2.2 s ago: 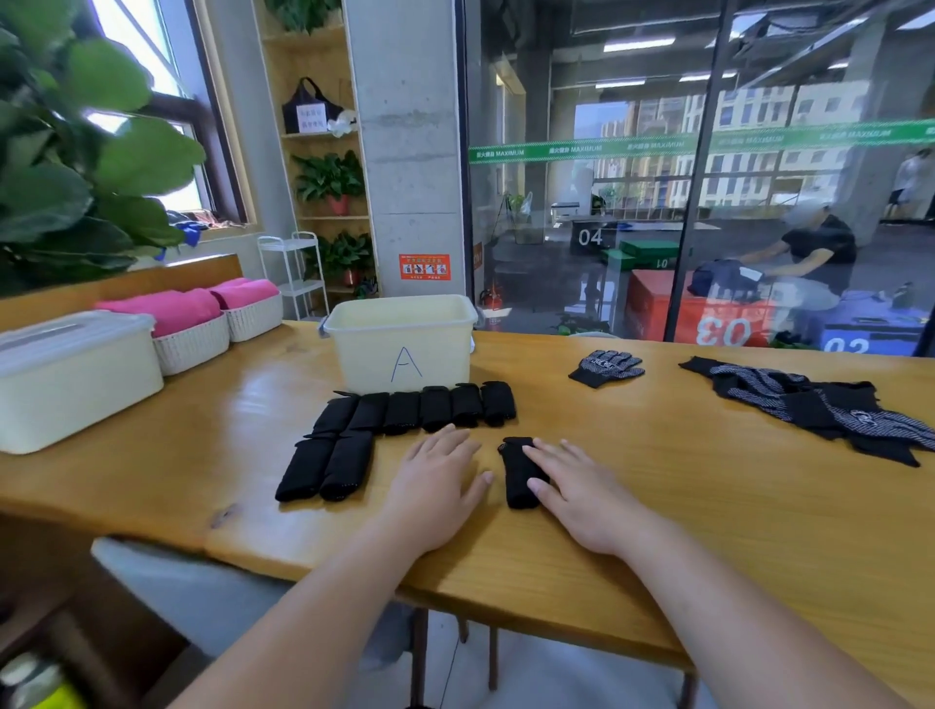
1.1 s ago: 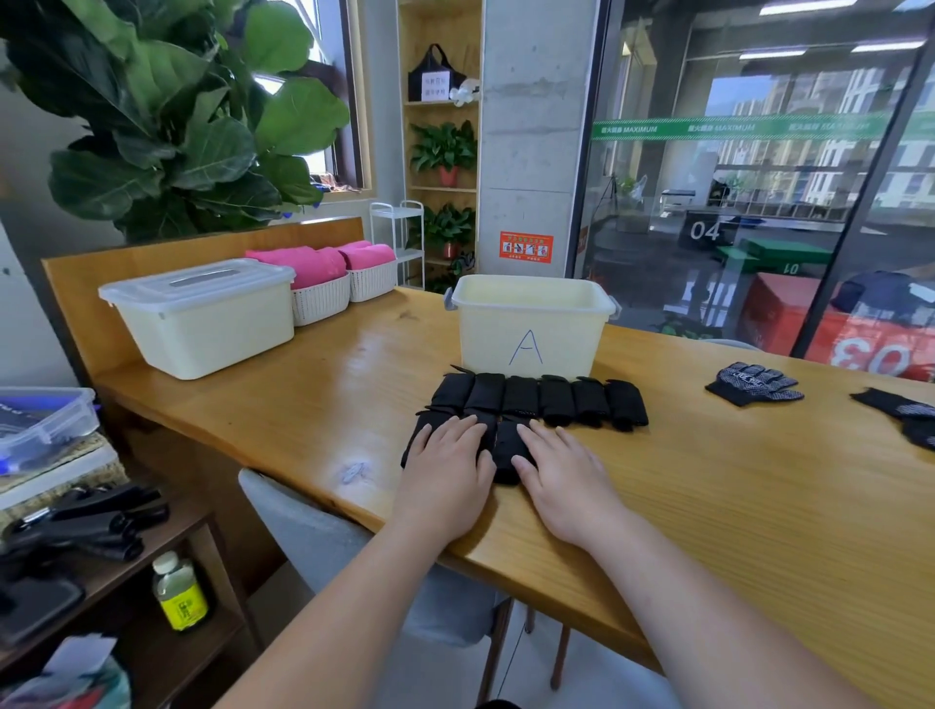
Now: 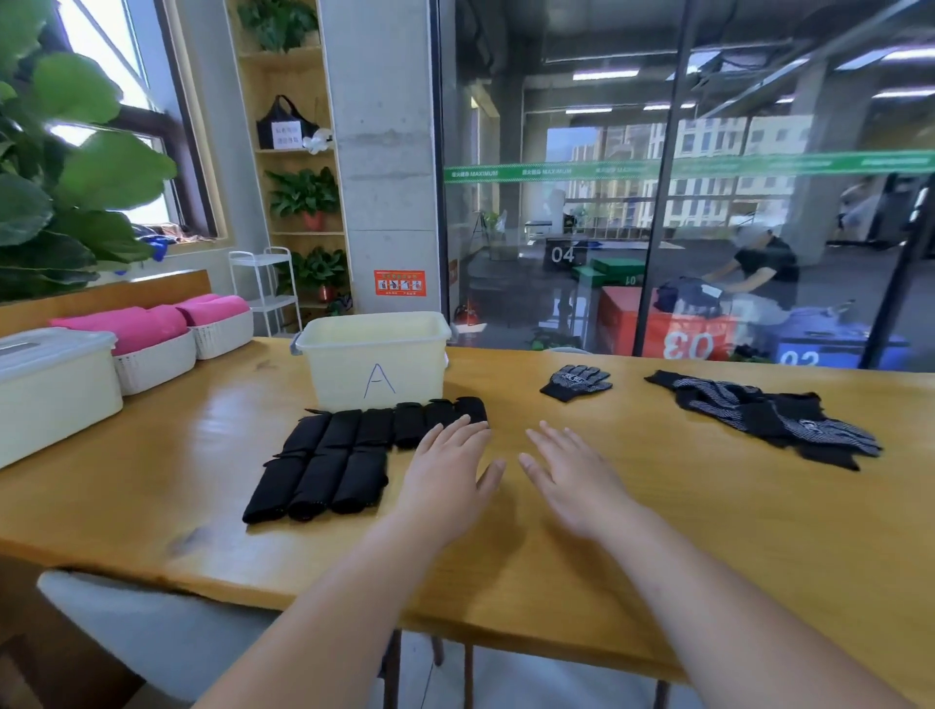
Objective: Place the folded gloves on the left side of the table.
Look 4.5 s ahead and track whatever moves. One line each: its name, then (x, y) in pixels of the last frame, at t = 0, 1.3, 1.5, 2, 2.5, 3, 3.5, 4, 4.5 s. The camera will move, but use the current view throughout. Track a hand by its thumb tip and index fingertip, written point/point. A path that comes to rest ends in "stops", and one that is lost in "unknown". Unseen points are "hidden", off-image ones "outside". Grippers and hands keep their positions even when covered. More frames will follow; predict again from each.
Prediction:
black dotted work glove: (577, 382) (577, 382) (577, 382) (643, 406) (648, 408) (647, 408) (647, 410) (622, 419) (558, 443)
black dotted work glove: (812, 428) (812, 428) (812, 428) (812, 428) (812, 428) (817, 428) (761, 428) (704, 446) (661, 472)
left hand: (500, 455)/(491, 425) (609, 412)/(583, 391) (615, 416)/(584, 396) (671, 442)/(656, 425) (673, 443)/(657, 421) (670, 442)/(654, 422) (659, 441)/(644, 426) (646, 453)/(626, 468) (574, 476)/(575, 450)
right hand: (520, 452)/(529, 424) (652, 433)/(673, 417) (654, 433)/(675, 418) (707, 432)/(720, 414) (738, 436)/(764, 427) (746, 432)/(766, 427) (708, 445)/(701, 446) (668, 459)/(664, 465) (642, 484)/(634, 463)

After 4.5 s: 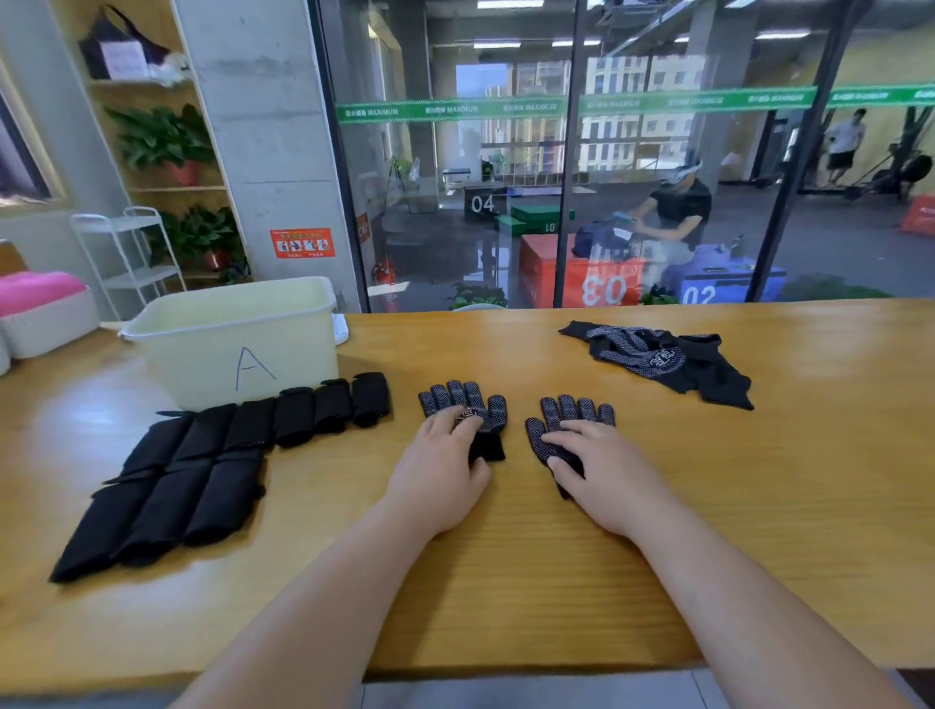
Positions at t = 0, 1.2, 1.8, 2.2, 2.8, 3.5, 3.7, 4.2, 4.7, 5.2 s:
black dotted work glove: (466, 415) (456, 448) (452, 450) (455, 446) (450, 440) (511, 438) (566, 445) (611, 431) (606, 435) (586, 443)
black dotted work glove: (570, 436) (553, 449) (553, 442) (546, 436) (544, 434) (556, 409) (556, 409) (556, 409) (509, 431) (508, 452)
left hand: (479, 455)/(481, 424) (482, 454)/(479, 412) (478, 448)/(485, 423) (475, 453)/(479, 440) (469, 459)/(464, 451) (487, 428)/(487, 429) (500, 442)/(494, 416) (575, 471)/(535, 409) (512, 463)/(480, 427) (490, 490)/(481, 439)
right hand: (551, 453)/(543, 430) (536, 427)/(541, 404) (531, 446)/(519, 431) (544, 448)/(523, 440) (553, 458)/(540, 456) (538, 421)/(543, 425) (618, 417)/(622, 413) (679, 403)/(687, 395) (658, 387)/(666, 374) (599, 390)/(596, 371)

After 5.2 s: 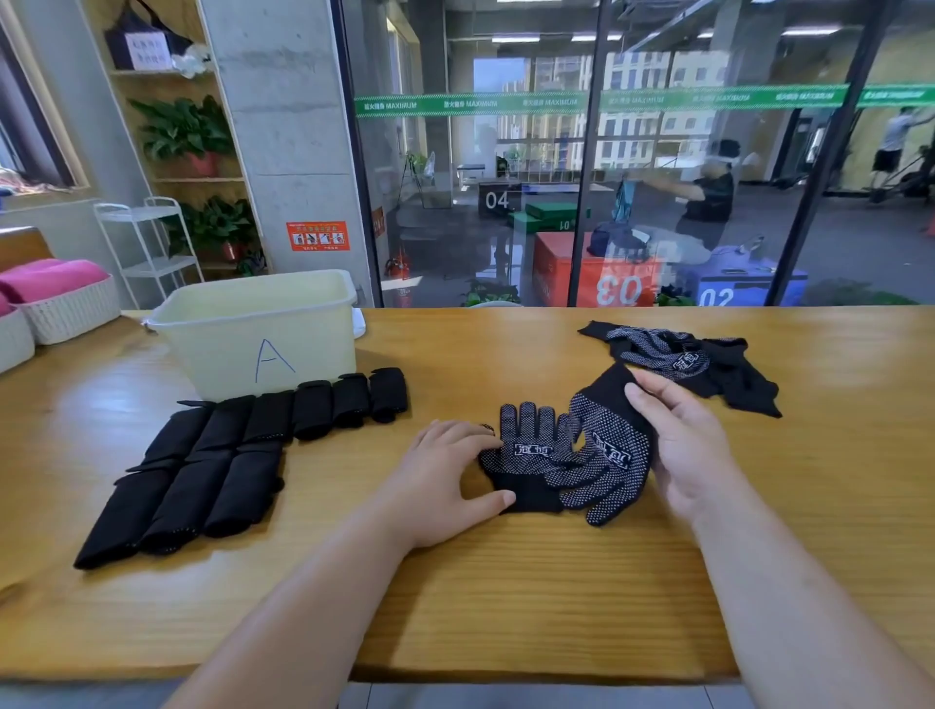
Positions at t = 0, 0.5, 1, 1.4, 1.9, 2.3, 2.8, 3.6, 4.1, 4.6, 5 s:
black dotted work glove: (612, 446) (560, 407) (529, 431) (524, 412) (523, 445) (523, 449) (527, 451) (520, 454) (524, 449) (521, 442) (521, 468)
black dotted work glove: (530, 453) (524, 484) (521, 477) (525, 457) (523, 477) (523, 478) (527, 478) hidden hidden hidden hidden
left hand: (511, 490)/(502, 438) (514, 491)/(494, 430) (517, 490)/(489, 427) (514, 498)/(486, 417) (520, 498)/(481, 409) (523, 507)/(480, 409) (520, 506)/(490, 420) (514, 489)/(484, 434) (513, 487)/(482, 430) (474, 433)/(459, 409) (470, 436)/(465, 418)
right hand: (626, 392)/(623, 373) (572, 324)/(562, 314) (537, 459)/(525, 451) (544, 432)/(535, 423) (544, 480)/(535, 470) (541, 494)/(532, 484) (544, 493)/(534, 482) (530, 457)/(540, 417) (487, 433)/(508, 401) (476, 419)/(500, 390) (469, 447)/(492, 409)

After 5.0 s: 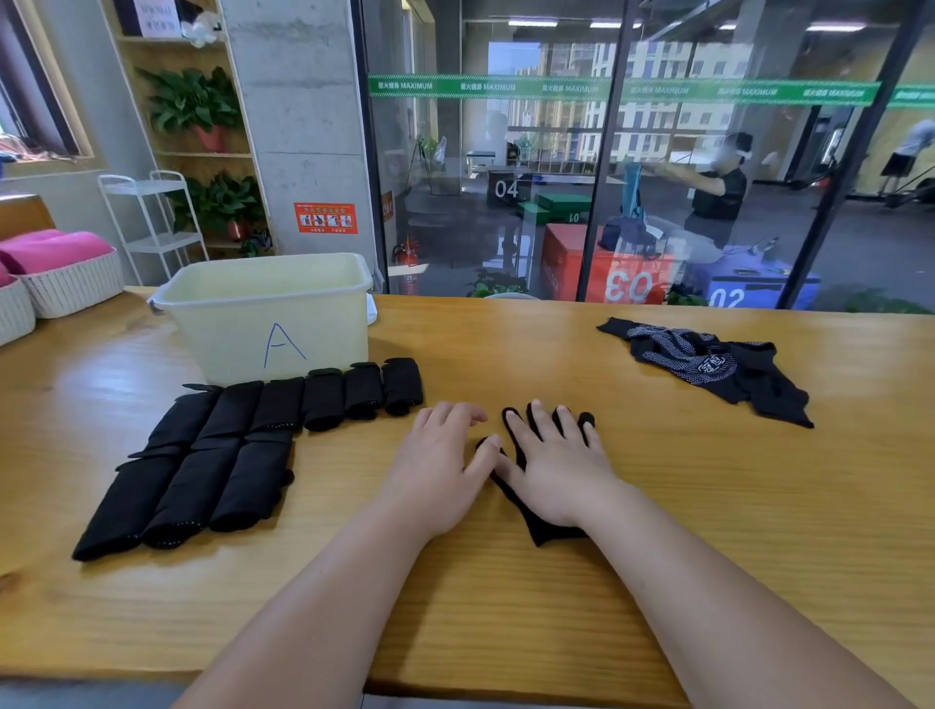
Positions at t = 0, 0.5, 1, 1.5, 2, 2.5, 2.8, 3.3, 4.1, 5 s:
black dotted work glove: hidden (547, 488) (549, 490) (549, 487) (550, 480) (551, 477) (550, 476) (547, 473) (549, 466) (547, 460)
left hand: (493, 435)/(486, 416) (535, 494)/(519, 466) (544, 516)/(530, 475) (548, 520)/(531, 496) (536, 506)/(530, 492) (528, 488)/(527, 466) (530, 484)/(512, 459) (534, 482)/(531, 467) (519, 457)/(519, 436) (524, 465)/(524, 444)
right hand: (490, 447)/(512, 406) (566, 493)/(558, 443) (569, 526)/(562, 489) (569, 523)/(567, 503) (575, 489)/(575, 488) (573, 485)/(570, 460) (570, 487)/(575, 441) (575, 474)/(563, 462) (579, 464)/(575, 436) (578, 466)/(567, 445)

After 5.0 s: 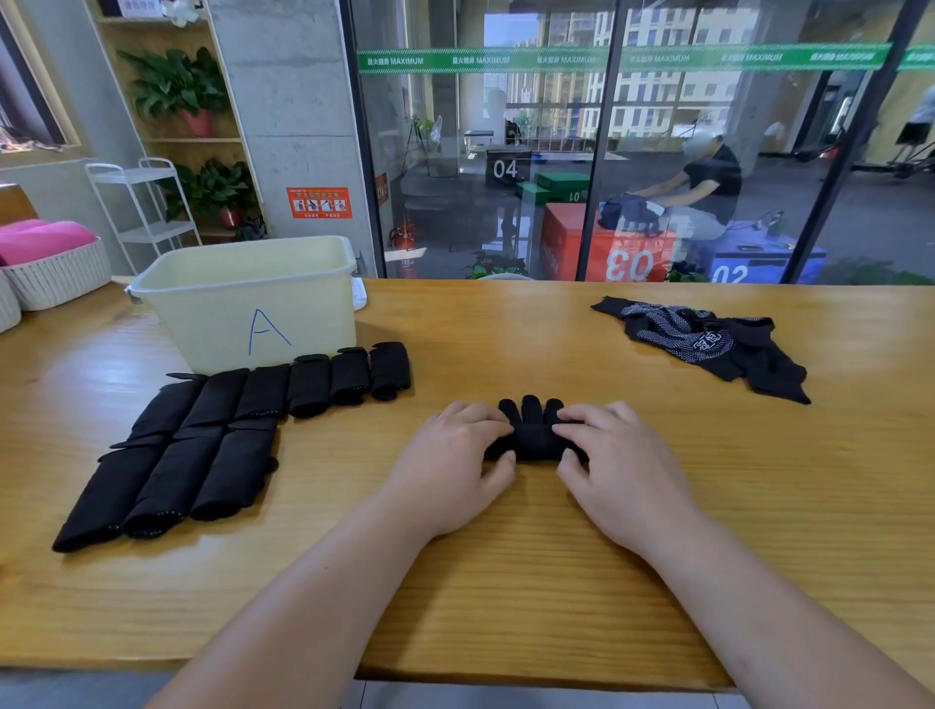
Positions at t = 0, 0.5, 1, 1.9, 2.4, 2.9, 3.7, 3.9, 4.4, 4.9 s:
black dotted work glove: (535, 439) (537, 442) (530, 436) (532, 439) (515, 465) (487, 460) (332, 461) (305, 458) (284, 454) (298, 457)
black dotted work glove: (535, 441) (537, 443) (530, 438) (532, 441) (515, 465) (487, 460) (332, 461) (305, 458) (284, 454) (298, 457)
left hand: (511, 447)/(511, 426) (509, 432)/(510, 410) (497, 420)/(498, 405) (528, 463)/(521, 416) (505, 454)/(506, 442) (430, 457)/(433, 418) (246, 460)/(252, 426) (247, 458)/(253, 423) (251, 464)/(257, 433) (304, 448)/(292, 407)
right hand: (566, 447)/(556, 426) (572, 445)/(569, 400) (577, 434)/(565, 405) (555, 458)/(544, 412) (547, 461)/(525, 436) (501, 464)/(477, 430) (330, 462)/(331, 422) (302, 459)/(307, 418) (281, 460)/(289, 419) (346, 454)/(363, 406)

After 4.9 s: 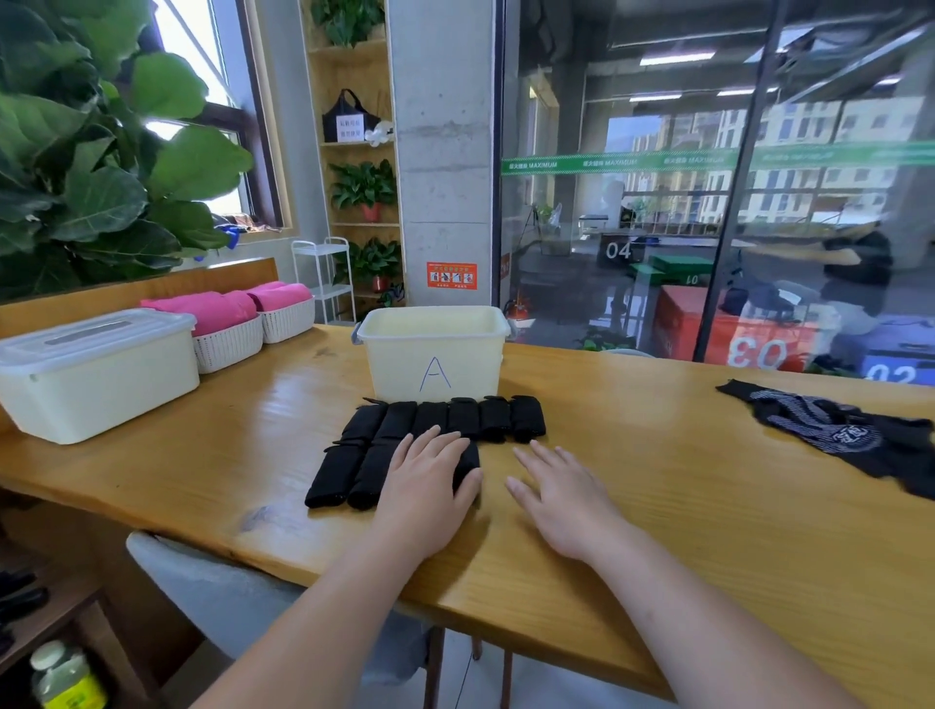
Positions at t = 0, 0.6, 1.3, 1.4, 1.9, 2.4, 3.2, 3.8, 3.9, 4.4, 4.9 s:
black dotted work glove: (840, 434) (840, 434) (840, 434) (840, 434) (790, 445) (763, 453) (779, 469) (771, 476) (775, 481) (742, 511) (733, 483)
black work glove: (906, 455) (906, 455) (906, 455) (906, 455) (906, 455) (906, 455) (876, 451) (855, 466) (857, 469) (747, 461) (683, 435)
left hand: (477, 464)/(466, 432) (682, 484)/(661, 447) (768, 485)/(749, 455) (768, 485)/(751, 456) (755, 487)/(749, 461) (729, 491)/(751, 469) (750, 494)/(764, 484) (747, 490)/(747, 494) (751, 487)/(749, 494) (716, 449)/(707, 426) (640, 396)/(629, 385)
right hand: (508, 474)/(517, 441) (700, 495)/(711, 464) (819, 483)/(849, 466) (822, 475)/(861, 465) (773, 484)/(783, 486) (791, 494)/(763, 481) (837, 480)/(842, 470) (841, 498)/(838, 488) (854, 494)/(846, 486) (775, 478)/(744, 458) (755, 504)/(739, 497)

